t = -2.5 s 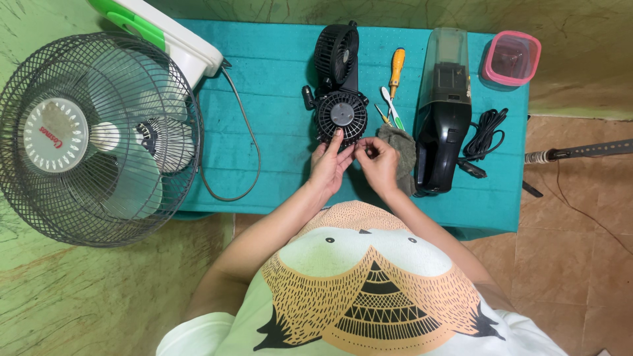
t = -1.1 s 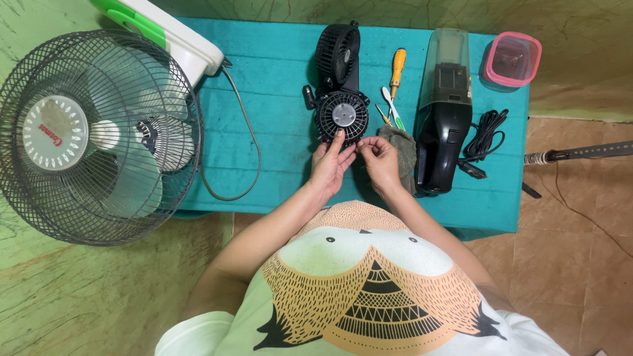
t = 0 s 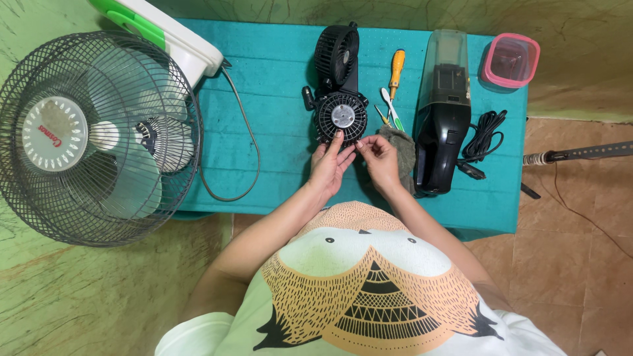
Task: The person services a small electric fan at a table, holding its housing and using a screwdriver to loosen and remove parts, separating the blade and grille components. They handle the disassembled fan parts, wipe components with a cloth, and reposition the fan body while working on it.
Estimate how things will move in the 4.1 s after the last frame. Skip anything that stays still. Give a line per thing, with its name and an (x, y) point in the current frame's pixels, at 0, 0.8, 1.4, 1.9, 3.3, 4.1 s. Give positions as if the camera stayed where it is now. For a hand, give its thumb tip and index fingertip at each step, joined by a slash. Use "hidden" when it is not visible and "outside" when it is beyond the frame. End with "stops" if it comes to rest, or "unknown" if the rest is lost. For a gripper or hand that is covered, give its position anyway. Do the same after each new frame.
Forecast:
grey-green cloth: (403, 151) (403, 151) (403, 151) (386, 163) (392, 183) (392, 183)
small yellow screwdriver: (383, 118) (383, 118) (383, 118) (383, 118) (383, 118) (406, 129)
right hand: (359, 145)/(360, 143) (360, 143)/(360, 140) (361, 144)/(361, 141) (388, 154)/(383, 135) (393, 138)/(398, 135) (402, 131)/(408, 124)

